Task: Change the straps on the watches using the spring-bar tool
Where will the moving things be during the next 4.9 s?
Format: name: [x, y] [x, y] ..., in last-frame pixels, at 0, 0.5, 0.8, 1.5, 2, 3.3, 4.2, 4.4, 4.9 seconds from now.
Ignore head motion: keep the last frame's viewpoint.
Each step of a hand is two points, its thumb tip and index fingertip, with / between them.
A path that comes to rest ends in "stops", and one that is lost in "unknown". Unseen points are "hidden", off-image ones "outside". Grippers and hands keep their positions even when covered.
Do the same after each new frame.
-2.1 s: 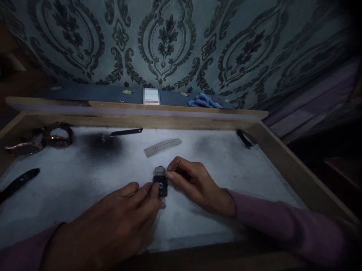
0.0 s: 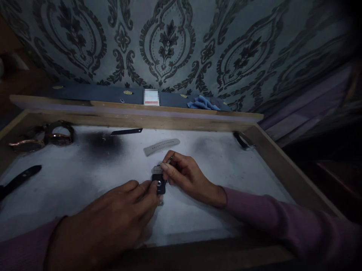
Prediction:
right hand: [161, 164]/[166, 170] [160, 165]/[164, 171] [159, 165]/[163, 172] [157, 169]/[160, 177] [158, 166]/[161, 174] stops

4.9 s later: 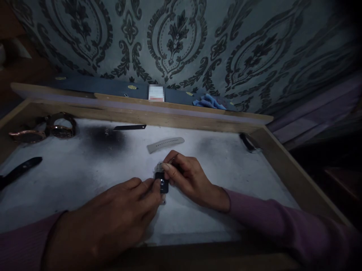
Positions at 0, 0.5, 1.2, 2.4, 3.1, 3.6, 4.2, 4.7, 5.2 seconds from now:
black smartwatch with grey strap: [162, 183] [162, 183] [162, 183] [162, 183] [162, 183] [162, 182] [162, 183] [172, 179] [174, 152]
thin metal spring-bar tool: [171, 161] [170, 163] [172, 162] [172, 161] [171, 161] [170, 163] [187, 149] [184, 160] hidden
left hand: [150, 208]/[158, 200] [148, 207]/[159, 199] [148, 209]/[157, 200] [143, 207]/[158, 200] [143, 207]/[161, 200] [144, 207]/[154, 204] [143, 211]/[162, 202] [156, 189]/[177, 178] [175, 175]/[179, 185]
right hand: [163, 164]/[164, 172] [162, 166]/[164, 175] [164, 166]/[167, 175] [164, 165]/[166, 172] [163, 165]/[166, 173] [162, 168]/[165, 177] [178, 149]/[181, 158] [177, 163]/[177, 172] [175, 163]/[177, 167]

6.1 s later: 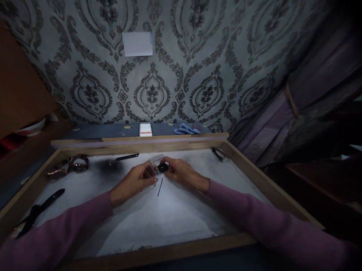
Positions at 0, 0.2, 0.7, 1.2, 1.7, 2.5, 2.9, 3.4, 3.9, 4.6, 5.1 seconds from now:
black smartwatch with grey strap: [162, 167] [157, 179] [155, 180] [154, 180] [151, 190] stops
thin metal spring-bar tool: hidden hidden hidden hidden hidden hidden hidden [167, 167] [164, 176] [167, 177] [161, 176]
left hand: [159, 179]/[157, 173] [156, 168]/[151, 169] [158, 171]/[152, 179] [157, 173]/[154, 179] [154, 174]/[148, 184] [154, 190]/[150, 183] [157, 197]/[156, 182] stops
right hand: [166, 172]/[160, 167] [158, 184]/[163, 179] [149, 186]/[150, 189] [149, 185]/[150, 188] [149, 194]/[159, 197] [153, 192]/[162, 202] [154, 195]/[164, 202] [165, 174]/[161, 167] [160, 176]/[156, 179] [160, 176]/[160, 182] [157, 174]/[160, 180]

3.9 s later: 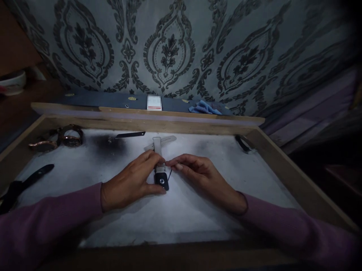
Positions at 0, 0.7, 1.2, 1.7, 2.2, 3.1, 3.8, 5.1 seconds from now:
thin metal spring-bar tool: [180, 166] [183, 167] [174, 165] [173, 164] stops
right hand: [174, 165]/[168, 167] [175, 165]/[173, 172] [170, 162]/[172, 169] [169, 162]/[171, 170] stops

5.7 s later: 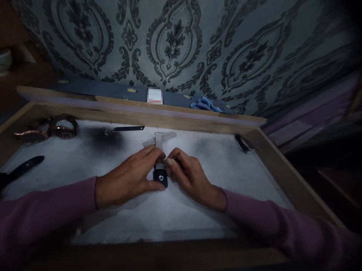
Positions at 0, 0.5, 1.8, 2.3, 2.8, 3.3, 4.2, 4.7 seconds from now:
right hand: [167, 160]/[169, 168] [167, 161]/[170, 169] [166, 161]/[169, 168] [165, 161]/[167, 168] [164, 161]/[166, 169] [162, 164]/[163, 172] [166, 160]/[169, 168] [166, 160]/[169, 168]

